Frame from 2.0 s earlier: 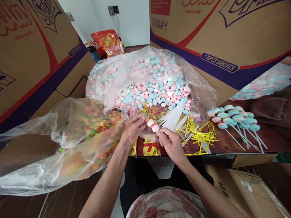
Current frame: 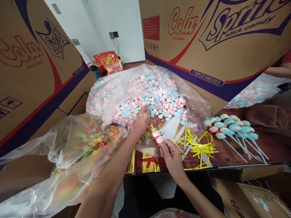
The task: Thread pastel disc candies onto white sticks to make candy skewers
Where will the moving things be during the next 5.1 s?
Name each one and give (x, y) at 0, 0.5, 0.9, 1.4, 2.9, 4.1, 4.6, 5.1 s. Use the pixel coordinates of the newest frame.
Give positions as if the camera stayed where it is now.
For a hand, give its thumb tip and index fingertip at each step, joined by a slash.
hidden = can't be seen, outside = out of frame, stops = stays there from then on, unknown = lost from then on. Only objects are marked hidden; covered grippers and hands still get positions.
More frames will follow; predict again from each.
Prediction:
white stick with pink candies: (159, 138) (160, 138) (160, 138) (159, 138) (152, 147) (154, 147) (249, 128) (238, 127)
blue disc candy: hidden hidden hidden hidden (144, 135) (147, 135) (242, 113) hidden
left hand: (147, 113)/(152, 113) (148, 114)/(149, 113) (151, 134)/(151, 135) (149, 138)/(156, 135) (143, 137)/(145, 131) (146, 136)/(146, 132) (142, 129)/(142, 126) (145, 123)/(149, 123)
right hand: (162, 142)/(163, 151) (163, 141)/(164, 151) (163, 142)/(164, 151) (162, 142)/(163, 151) (155, 149)/(159, 159) (160, 153)/(157, 159) (249, 133)/(243, 136) (188, 132)/(186, 130)

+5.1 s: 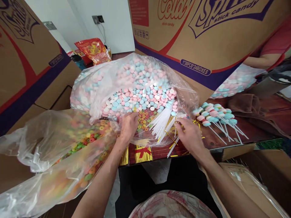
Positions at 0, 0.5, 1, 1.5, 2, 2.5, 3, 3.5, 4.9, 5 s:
white skewer stick: hidden hidden hidden hidden (163, 130) (170, 126) (149, 133) (144, 136) (153, 133) (152, 133)
blue disc candy: hidden hidden hidden hidden (137, 126) (141, 128) (139, 129) (138, 128) (150, 131) (150, 131)
left hand: (137, 116)/(140, 115) (142, 115)/(146, 116) (143, 108)/(146, 104) (143, 111)/(144, 106) (142, 126)/(139, 122) (142, 127)/(142, 122) (143, 128)/(141, 126) (138, 127)/(139, 123) (140, 122)/(145, 120) (140, 123)/(145, 121)
right hand: (178, 122)/(176, 120) (166, 117)/(167, 110) (167, 116)/(170, 110) (167, 114)/(168, 119) (168, 134)/(170, 139) (169, 130)/(169, 132) (157, 136)/(151, 138) (150, 140)/(143, 139) (152, 133)/(152, 141) (151, 134)/(151, 141)

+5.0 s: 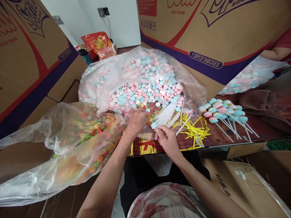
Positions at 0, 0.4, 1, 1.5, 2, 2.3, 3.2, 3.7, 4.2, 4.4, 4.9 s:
white skewer stick: (156, 127) (156, 127) (151, 126) (150, 128) (149, 129) (149, 127) (158, 124) (160, 122) (145, 128) (145, 129) (147, 131)
blue disc candy: (154, 125) (153, 126) (149, 125) (148, 126) (146, 127) (151, 129) (157, 123) (160, 121) (144, 127) (144, 128) (146, 130)
small ring candy: hidden hidden (143, 118) (143, 121) (142, 123) (148, 126) (157, 119) (159, 117) (142, 124) (142, 125) (143, 127)
left hand: (145, 118)/(149, 115) (146, 115)/(146, 115) (144, 119)/(143, 116) (143, 119)/(141, 118) (142, 120)/(138, 118) (151, 123)/(145, 120) (158, 105)/(160, 105) (154, 110)/(156, 105) (135, 117)/(136, 112) (137, 119)/(137, 113) (138, 124)/(137, 120)
right hand: (155, 127)/(155, 135) (155, 128)/(155, 136) (153, 128)/(150, 132) (152, 130)/(150, 134) (151, 131)/(150, 136) (153, 131)/(153, 137) (161, 128)/(159, 133) (160, 128)/(160, 127) (149, 133)/(146, 133) (149, 133)/(145, 135) (152, 134)/(150, 139)

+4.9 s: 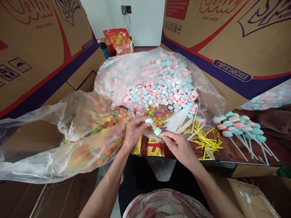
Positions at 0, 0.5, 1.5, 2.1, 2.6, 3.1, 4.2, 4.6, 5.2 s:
white skewer stick: (158, 132) (159, 133) (168, 125) (167, 127) (165, 129) (162, 130) (167, 128) (169, 127) (174, 127)
blue disc candy: (158, 131) (157, 132) (168, 126) (167, 127) (164, 128) (162, 130) (167, 129) (169, 127) (174, 127)
blue and white disc candy: (149, 121) (149, 123) (167, 119) (164, 120) (161, 122) (158, 123) (166, 124) (168, 121) (173, 121)
small ring candy: (155, 128) (154, 128) (168, 122) (166, 123) (163, 125) (161, 127) hidden hidden hidden
small yellow ring candy: hidden hidden hidden hidden (158, 117) (155, 118) (165, 121) (166, 117) (173, 116)
left hand: (151, 123)/(150, 119) (150, 124)/(150, 121) (153, 113)/(158, 111) (160, 112)/(157, 112) (163, 118)/(157, 116) (157, 114)/(155, 114) (167, 116)/(160, 116) (156, 103)/(157, 103) (171, 103)/(173, 104)
right hand: (164, 136)/(160, 141) (162, 136)/(163, 144) (170, 128)/(171, 137) (169, 130)/(169, 139) (167, 132)/(167, 139) (165, 133)/(165, 140) (170, 130)/(169, 140) (172, 130)/(171, 139) (176, 130)/(173, 137)

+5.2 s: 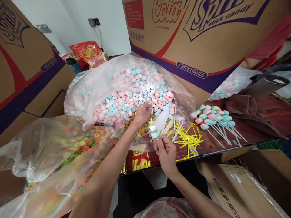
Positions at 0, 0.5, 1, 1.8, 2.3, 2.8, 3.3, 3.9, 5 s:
white skewer stick: (155, 134) (155, 134) (147, 138) (145, 141) (147, 139) (148, 140) (150, 138) (229, 119) hidden
blue disc candy: (155, 135) (155, 134) (147, 138) (145, 141) (147, 139) (147, 140) (151, 138) hidden hidden
blue and white disc candy: (153, 128) (153, 127) (144, 133) (142, 136) (143, 134) (145, 135) (147, 133) hidden hidden
white and blue disc candy: hidden (150, 115) (135, 123) (137, 128) (139, 127) (143, 131) (143, 127) hidden hidden
small yellow ring candy: (152, 124) (152, 123) (141, 129) (139, 132) hidden hidden hidden hidden hidden
left hand: (150, 109)/(152, 110) (149, 118)/(152, 112) (139, 125)/(136, 119) (137, 130)/(140, 125) (136, 130)/(140, 126) (142, 132)/(145, 129) (143, 128)/(141, 123) (136, 125)/(137, 122) (149, 110)/(152, 109)
right hand: (157, 137)/(156, 145) (157, 137)/(157, 145) (150, 140)/(152, 150) (147, 141)/(151, 150) (149, 141)/(150, 149) (150, 142)/(151, 149) (156, 143)/(151, 146) (230, 116)/(230, 117) (166, 121)/(167, 118)

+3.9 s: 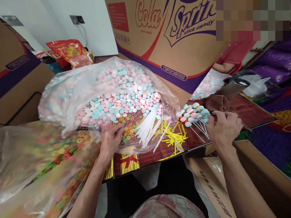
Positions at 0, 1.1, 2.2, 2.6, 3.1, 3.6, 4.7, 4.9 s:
white skewer stick: hidden hidden (140, 129) (134, 136) (133, 140) (135, 137) (131, 138) (132, 138)
pink and white disc candy: hidden hidden (132, 121) (127, 129) (128, 133) (133, 135) (129, 136) (130, 136)
left hand: (124, 127)/(126, 125) (137, 111)/(140, 111) (134, 122)/(133, 118) (130, 130)/(128, 126) (128, 135)/(129, 131) (129, 134)/(132, 129) (122, 129)/(124, 126) (122, 131)/(123, 127)
right hand: (208, 114)/(209, 115) (154, 121)/(154, 118) (144, 135)/(141, 138) (139, 140)/(135, 143) (136, 142)/(138, 150) (136, 136)/(138, 145) (135, 143)/(130, 140) (136, 143)/(131, 140)

